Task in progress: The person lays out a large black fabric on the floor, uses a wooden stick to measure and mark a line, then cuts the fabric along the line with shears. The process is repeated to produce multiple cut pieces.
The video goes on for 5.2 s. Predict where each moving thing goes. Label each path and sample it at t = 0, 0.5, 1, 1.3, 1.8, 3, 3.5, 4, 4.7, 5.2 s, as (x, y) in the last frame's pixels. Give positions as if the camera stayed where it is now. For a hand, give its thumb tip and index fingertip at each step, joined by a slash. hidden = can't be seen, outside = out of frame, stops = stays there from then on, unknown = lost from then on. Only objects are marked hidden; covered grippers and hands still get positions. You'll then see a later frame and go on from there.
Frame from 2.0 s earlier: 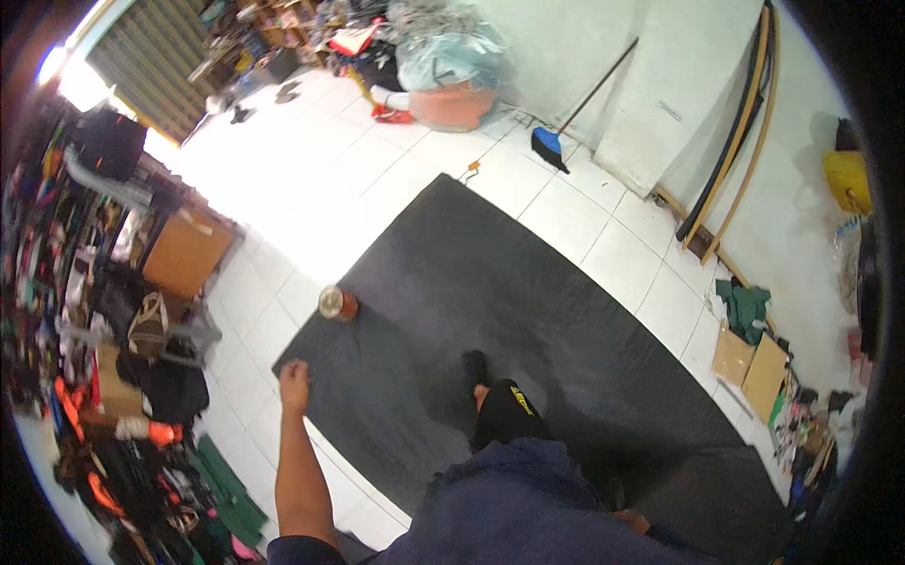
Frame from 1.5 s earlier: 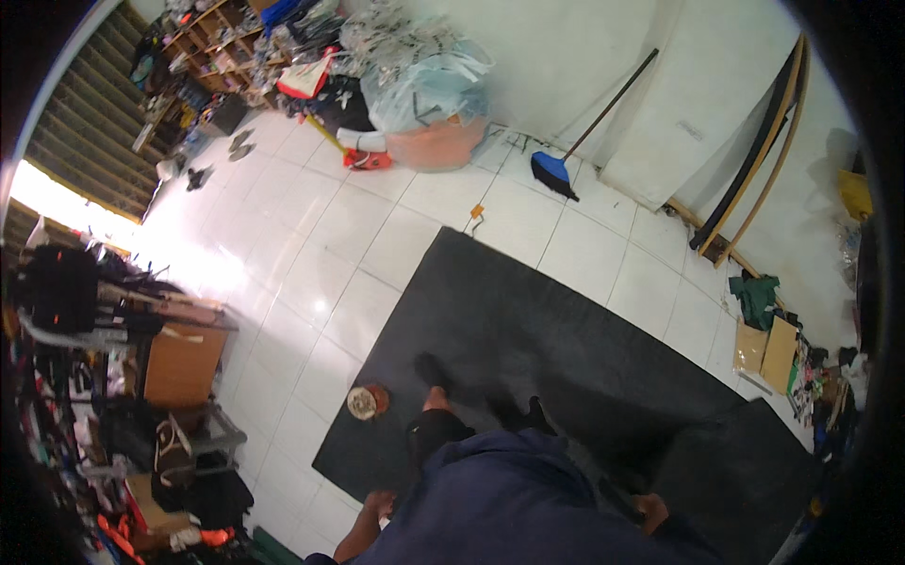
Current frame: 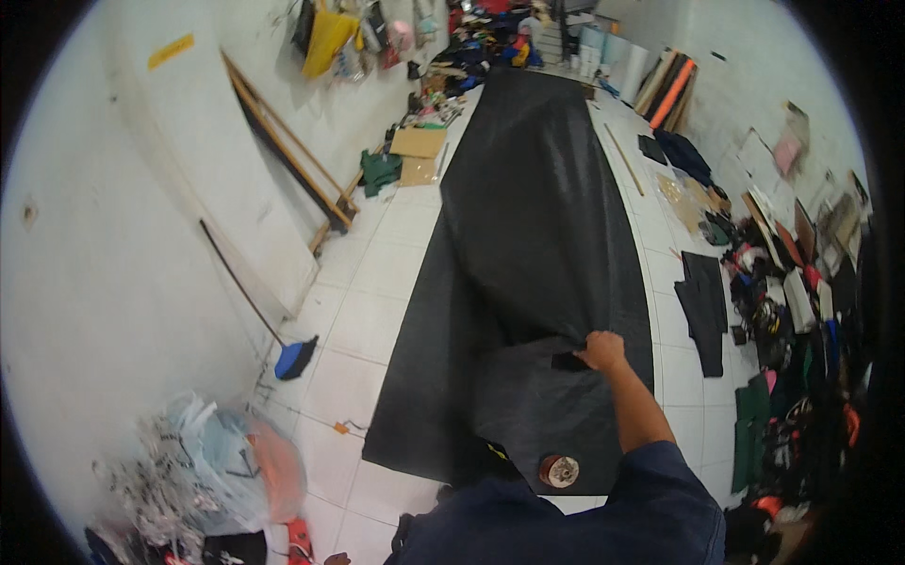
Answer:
large black fabric sheet: (530, 212) (612, 255) (662, 295) (603, 318) (579, 354) (540, 359) (543, 356) (538, 401) (572, 377) (582, 371)
left hand: (350, 551)/(342, 551) (373, 536)/(373, 534) outside (488, 551)/(480, 548) (455, 456)/(440, 453) (452, 452)/(429, 454) (434, 441)/(424, 440) (404, 484)/(392, 477) (417, 447)/(423, 440) (450, 444)/(448, 446)
right hand: (575, 351)/(591, 343) (625, 416)/(638, 407) (664, 466)/(674, 458) (623, 478)/(629, 470) (605, 476)/(610, 469) (660, 474)/(664, 466) (655, 462)/(657, 459) (678, 470)/(681, 467) (614, 480)/(615, 475) (615, 465)/(615, 461)

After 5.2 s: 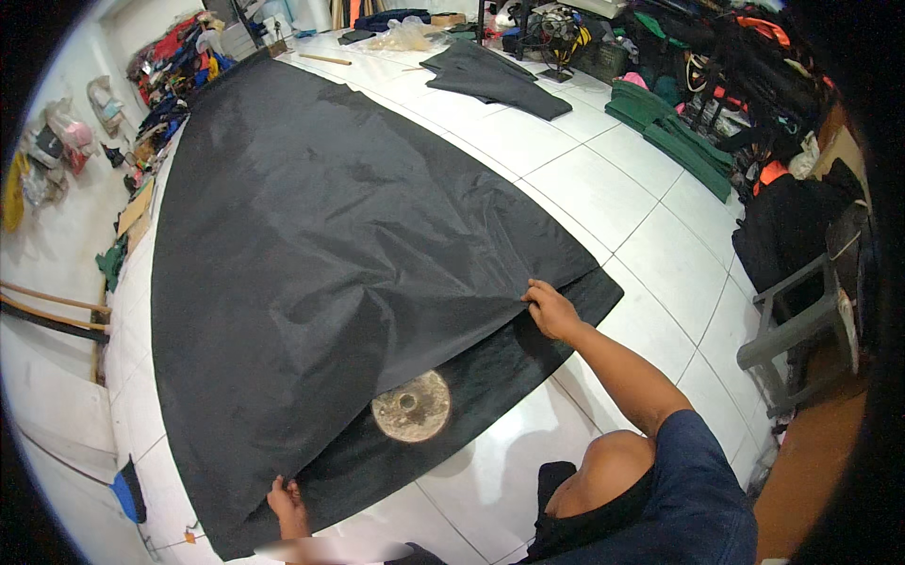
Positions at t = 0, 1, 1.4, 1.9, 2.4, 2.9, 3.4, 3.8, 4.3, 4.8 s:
large black fabric sheet: (311, 226) (294, 252) (327, 243) (353, 245) (388, 243) (394, 252) (390, 270) (391, 265) (383, 272) (374, 334)
red tin can weight: (412, 405) (423, 425) (489, 494) (489, 483) stops
left hand: (277, 477)/(278, 480) (304, 457)/(316, 459) (318, 467)/(323, 476) (316, 497)/(318, 510) (322, 510)/(322, 518) (320, 514)/(318, 518) (311, 512)/(314, 525) (314, 511)/(315, 523) (315, 517)/(318, 525) (325, 509)/(332, 524)
right hand: (530, 306)/(524, 300) (442, 444)/(431, 424) (487, 510)/(478, 485) (471, 484)/(473, 464) (625, 280)/(627, 284) (611, 288)/(617, 288) (613, 288)/(618, 288) (613, 288)/(618, 288) (610, 284)/(615, 283) (529, 395)/(520, 381)

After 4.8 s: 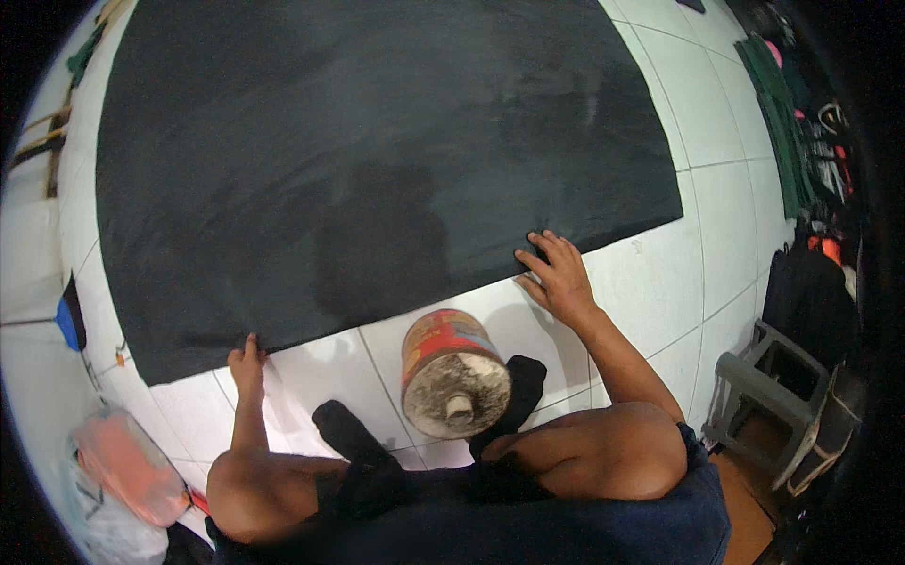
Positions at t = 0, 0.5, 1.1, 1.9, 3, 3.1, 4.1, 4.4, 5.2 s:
large black fabric sheet: (368, 113) (259, 126) (197, 146) (190, 96) (257, 3) stops
red tin can weight: (454, 374) (454, 374) (454, 374) (454, 374) (446, 378) (451, 380) (438, 276) (435, 255) (435, 255)
left hand: (251, 333)/(256, 354) (183, 352)/(193, 351) (180, 357)/(187, 363) (219, 306)/(193, 305) (317, 336)/(308, 304) (315, 337)/(306, 305) (316, 360)/(308, 327) (383, 406)/(380, 382) unknown
right hand: (538, 270)/(536, 248) (541, 270)/(539, 244) (546, 259)/(546, 236) (549, 266)/(553, 243) (472, 425)/(456, 391) (475, 427)/(457, 395) (416, 310)/(434, 276) (534, 375)/(545, 345) (780, 423)/(777, 437)

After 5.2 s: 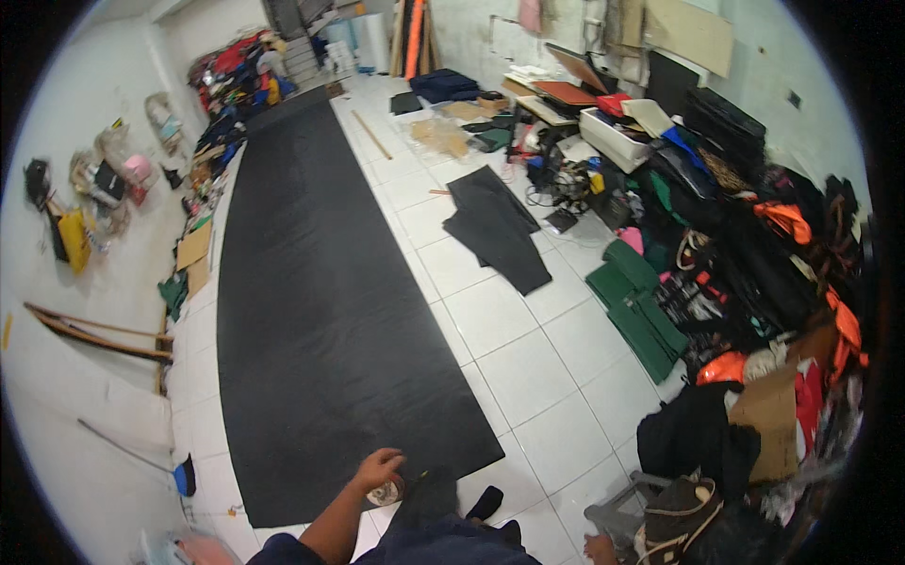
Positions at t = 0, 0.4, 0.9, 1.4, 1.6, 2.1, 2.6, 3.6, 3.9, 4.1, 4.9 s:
left hand: (401, 461)/(396, 457) (381, 436)/(371, 446) (448, 244)/(441, 251) (399, 298)/(394, 308) (382, 246)/(378, 257) (356, 172)/(353, 181) (350, 163)/(350, 171) (344, 114)/(342, 121) (336, 88)/(334, 93) (339, 87)/(338, 92) (327, 81)/(328, 83)
right hand: (585, 535)/(584, 543) (579, 382)/(580, 388) (579, 335)/(581, 342) (519, 162)/(522, 167) (485, 177)/(490, 182) (462, 163)/(464, 167) (412, 108)/(416, 112) (398, 74)/(399, 75) (397, 92)/(400, 94) (400, 83)/(402, 84) (343, 72)/(343, 75)

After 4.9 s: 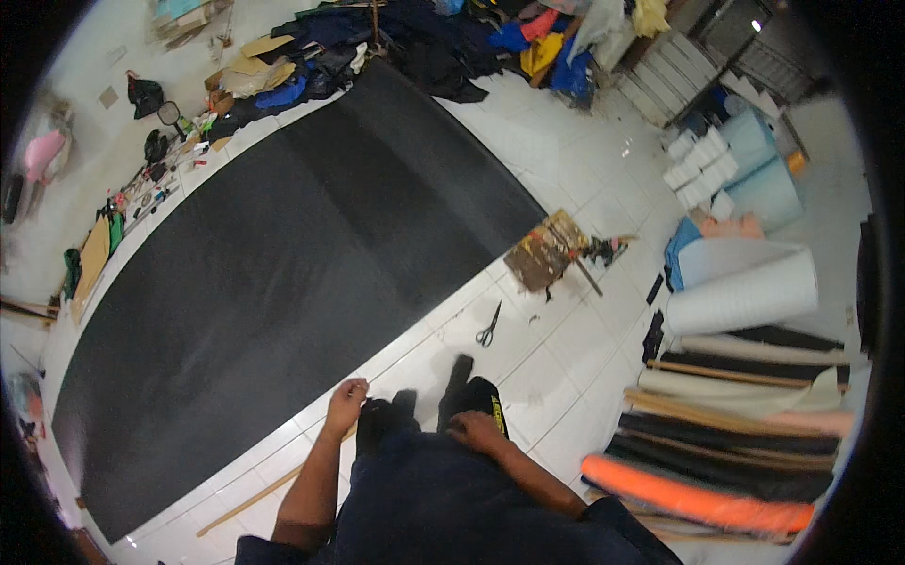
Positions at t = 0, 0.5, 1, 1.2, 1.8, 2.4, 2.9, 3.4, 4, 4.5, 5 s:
large black fabric sheet: (240, 290) (240, 290) (240, 290) (240, 290) (262, 327) (254, 327) (262, 316) (310, 314) (329, 304) (258, 319) (258, 319)
left hand: (364, 386)/(366, 384) (434, 457)/(430, 458) (379, 380)/(370, 375) (363, 383)/(352, 378) (311, 386)/(309, 391) (318, 386)/(319, 394) (283, 383)/(286, 386) (315, 398)/(317, 399) (323, 394)/(305, 399) (354, 376)/(345, 367) (356, 369)/(347, 362)
right hand: (449, 432)/(453, 421) (518, 430)/(519, 437) (451, 281)/(455, 280) (468, 276)/(469, 281) (478, 271)/(481, 272) (459, 245)/(460, 245) (476, 218)/(474, 213) (466, 277)/(472, 282) (464, 281)/(473, 287) (461, 283)/(472, 294) (422, 322)/(414, 317)

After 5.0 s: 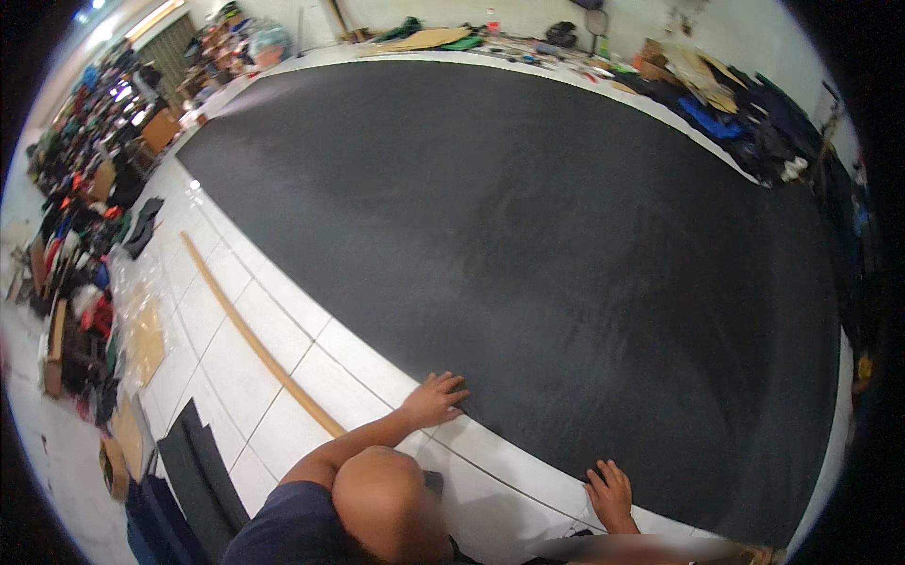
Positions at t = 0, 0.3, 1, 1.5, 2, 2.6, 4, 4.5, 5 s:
long light brown stick: (252, 340) (252, 340) (252, 340) (252, 340) (262, 351) (358, 271) (533, 226) (451, 201) (431, 168)
left hand: (459, 414)/(466, 393) (454, 414)/(464, 392) (445, 412)/(453, 392) (446, 411)/(453, 390) (328, 396)/(290, 391) (428, 325)/(391, 328) (415, 335)/(397, 313) (412, 336)/(395, 314) unknown
right hand: (586, 490)/(590, 474) (594, 490)/(608, 470) (648, 485)/(668, 472) (577, 489)/(583, 468) (585, 495)/(593, 474) (583, 498)/(596, 474) (647, 409)/(660, 387) (565, 338)/(567, 314) (507, 241)/(509, 226)

